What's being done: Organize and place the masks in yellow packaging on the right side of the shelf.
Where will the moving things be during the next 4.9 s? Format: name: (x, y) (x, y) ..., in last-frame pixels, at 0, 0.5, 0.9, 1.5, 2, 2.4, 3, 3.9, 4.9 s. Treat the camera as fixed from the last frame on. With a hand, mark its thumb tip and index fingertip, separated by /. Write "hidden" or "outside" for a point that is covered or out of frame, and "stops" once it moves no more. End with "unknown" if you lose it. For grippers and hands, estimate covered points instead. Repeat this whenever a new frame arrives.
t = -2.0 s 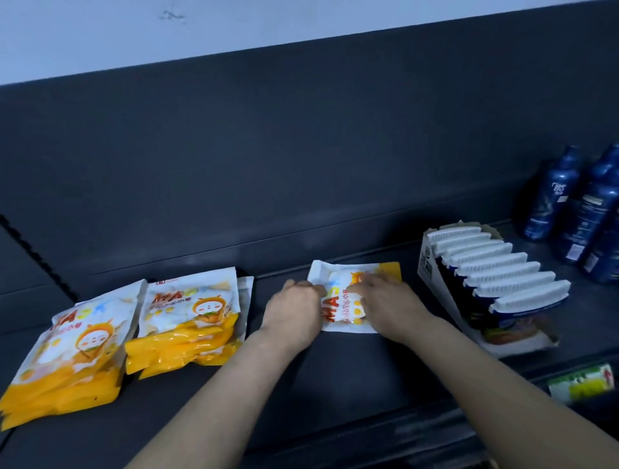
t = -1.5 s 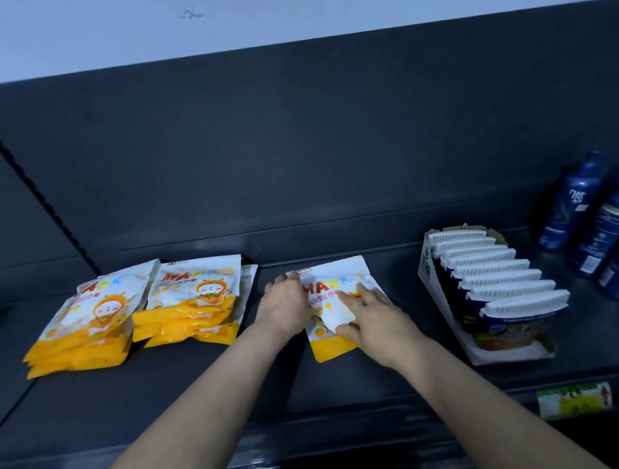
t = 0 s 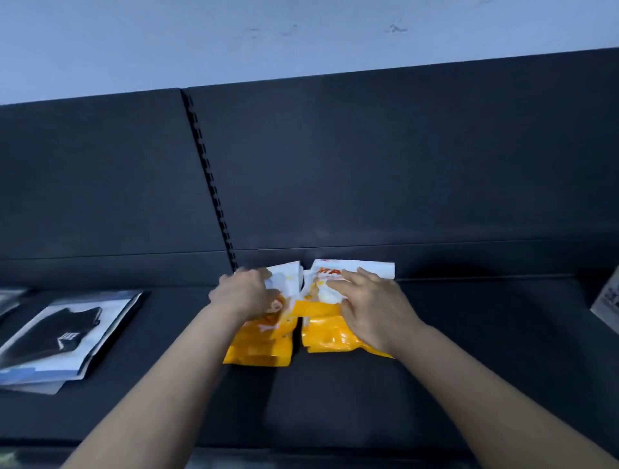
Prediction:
yellow mask pack: (348, 288) (353, 292) (370, 277) (370, 277) (370, 277) (370, 277) hidden hidden hidden
stack of yellow mask packs: (266, 317) (277, 314) (272, 310) (298, 302) stops
stack of yellow mask packs: (343, 331) (351, 330) (378, 317) (378, 317) (378, 317) (378, 317) hidden hidden hidden
stack of black mask packs: (63, 338) (63, 338) (63, 338) (57, 339) (96, 334) (160, 333) (187, 325) stops
cream face mask pack: hidden hidden outside outside outside outside outside (14, 336) (29, 333)
left hand: (277, 290)/(269, 272) (271, 292)/(268, 266) (207, 333)/(218, 319) (34, 351)/(43, 332) (48, 327)/(61, 312) (102, 329)/(128, 310) outside outside/(15, 311) outside
right hand: (342, 298)/(326, 278) (343, 283)/(325, 267) (267, 313)/(265, 301) (109, 344)/(118, 326) (67, 338)/(85, 323) (148, 333)/(157, 318) (3, 337)/(6, 322) outside/(11, 330) outside

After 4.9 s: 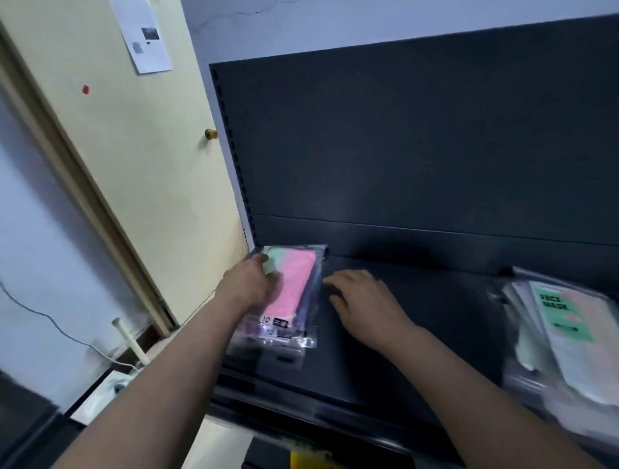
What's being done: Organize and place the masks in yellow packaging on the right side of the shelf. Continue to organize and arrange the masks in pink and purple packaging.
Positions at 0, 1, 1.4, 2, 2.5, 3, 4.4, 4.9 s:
pink and green mask pack: (285, 283) (438, 316) (446, 326) (309, 281) (301, 275) (309, 258) stops
pink and purple mask pack: hidden hidden hidden (447, 325) (430, 320) (323, 284) (290, 280) (300, 277)
pink and purple mask pack: hidden hidden hidden hidden hidden (416, 332) (410, 322) (408, 313)
left hand: (277, 271)/(264, 255) (395, 295)/(423, 271) (411, 311)/(431, 313) (295, 282)/(325, 264) (290, 297)/(316, 269) (231, 260)/(240, 239) (275, 296)/(305, 283) (291, 295)/(313, 280)
right hand: (334, 292)/(323, 275) (490, 319)/(465, 295) (492, 326)/(465, 297) (386, 317)/(416, 300) (424, 330)/(417, 293) (340, 311)/(316, 278) (381, 317)/(415, 296) (426, 336)/(416, 311)

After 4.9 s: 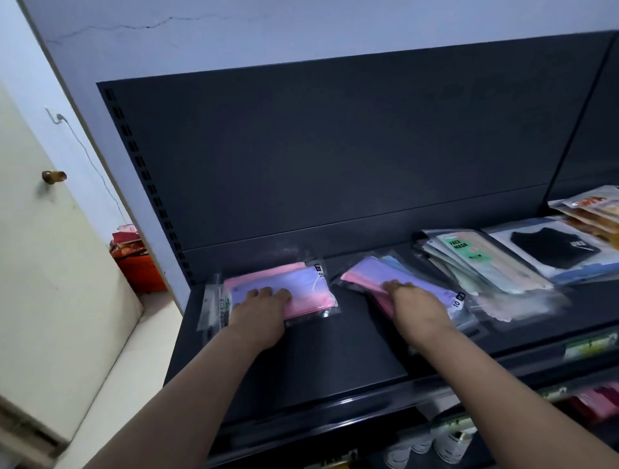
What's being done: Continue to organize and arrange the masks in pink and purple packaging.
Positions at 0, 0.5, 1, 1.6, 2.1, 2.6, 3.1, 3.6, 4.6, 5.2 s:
pink and purple mask pack: (399, 283) (403, 234) (466, 245) (484, 231) (482, 222) (407, 228) (339, 257) (268, 343) (282, 368) (280, 369)
pink and blue mask pack: hidden (406, 294) (425, 291) (440, 271) (456, 266) (401, 283) (284, 335) (188, 361) stops
left hand: (270, 317)/(284, 294) (342, 289)/(350, 263) (382, 289)/(403, 275) (444, 292)/(411, 283) (425, 287)/(429, 258) (340, 309)/(357, 281) (274, 368)/(306, 331) (165, 330)/(163, 295) (261, 339)/(222, 300) (259, 338)/(227, 298)
right hand: (406, 300)/(386, 285) (435, 257)/(418, 236) (483, 269)/(457, 239) (502, 255)/(471, 223) (493, 245)/(470, 224) (424, 261)/(401, 236) (374, 290)/(348, 257) (312, 369)/(271, 352) (286, 318)/(318, 295) (282, 326)/(298, 283)

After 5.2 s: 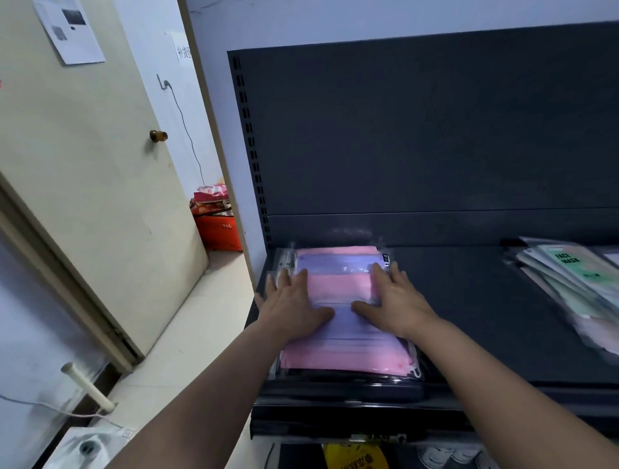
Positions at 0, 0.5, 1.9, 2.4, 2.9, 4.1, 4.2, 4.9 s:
pink and purple mask pack: (346, 340) (331, 337) stops
cream face mask pack: (585, 273) (585, 273) outside outside (492, 272) (483, 258) stops
white face mask pack with blue print: hidden hidden hidden hidden outside (566, 249) (531, 271) (519, 297)
left hand: (331, 308)/(304, 266) (372, 289)/(373, 275) outside outside (496, 298)/(509, 277) (453, 250)/(442, 223) (438, 250)/(433, 220) (479, 297)/(478, 275)
right hand: (354, 302)/(372, 264) (424, 303)/(426, 275) outside outside outside outside/(566, 247) (588, 299)/(523, 274) (553, 329)/(506, 305)

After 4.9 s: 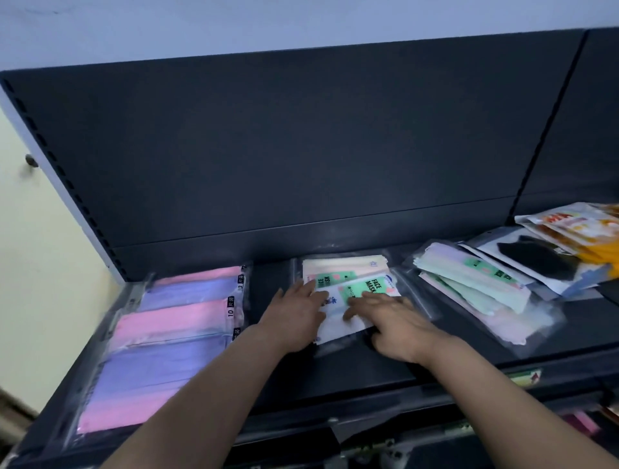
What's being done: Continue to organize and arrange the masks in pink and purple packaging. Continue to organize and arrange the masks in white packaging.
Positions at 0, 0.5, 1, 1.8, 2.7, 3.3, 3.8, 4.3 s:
white face mask pack with blue print: (353, 305) (361, 321) (345, 284) (341, 293) (349, 275) stops
pale green-white face mask pack: (474, 276) (474, 276) (474, 276) (474, 276) (477, 289) (471, 306) (452, 298) (444, 277)
left hand: (320, 309)/(324, 286) (346, 309)/(335, 284) (323, 333)/(355, 306) (327, 320)/(346, 295) (463, 307)/(467, 272) (480, 289)/(466, 264) (434, 267)/(435, 274) (393, 265)/(400, 253)
right hand: (377, 332)/(341, 314) (380, 313)/(392, 298) (343, 306)/(344, 290) (390, 310)/(367, 283) (502, 311)/(486, 287) (525, 295)/(501, 286) (503, 281)/(492, 253) (480, 282)/(462, 252)

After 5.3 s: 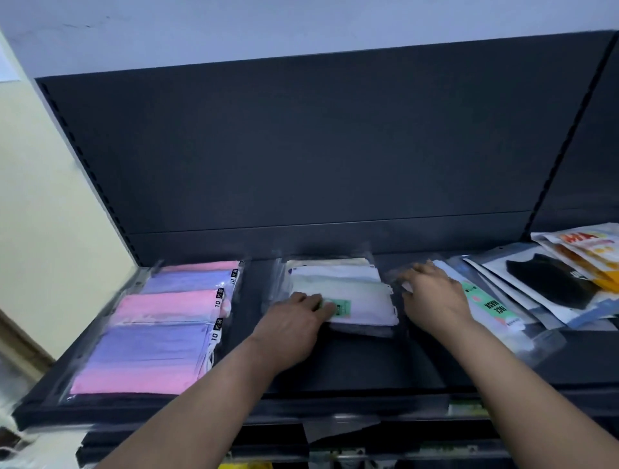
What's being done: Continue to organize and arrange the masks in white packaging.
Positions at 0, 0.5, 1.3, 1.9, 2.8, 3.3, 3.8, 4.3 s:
pale green-white face mask pack: (340, 301) (332, 300) (322, 282) (322, 282) (322, 282) (322, 282) (322, 282) hidden
pastel white face mask pack: (476, 305) (459, 301) (447, 301) (369, 307) (317, 322) (319, 311) (329, 314) (329, 314)
pinkish white face mask pack: hidden hidden (477, 311) (477, 311) (477, 311) (477, 311) (485, 314) (377, 294)
left hand: (314, 321)/(330, 301) (326, 324)/(337, 306) (376, 244)/(378, 230) (340, 285)/(348, 286) (309, 350)/(328, 316) (304, 334)/(324, 301) (410, 315)/(417, 290) (290, 249)/(280, 222)
right hand: (408, 289)/(393, 277) (428, 320)/(443, 305) (488, 348)/(443, 310) (435, 318)/(383, 288) (334, 346)/(347, 302) (341, 329)/(353, 289) (477, 329)/(478, 312) (397, 326)/(383, 296)

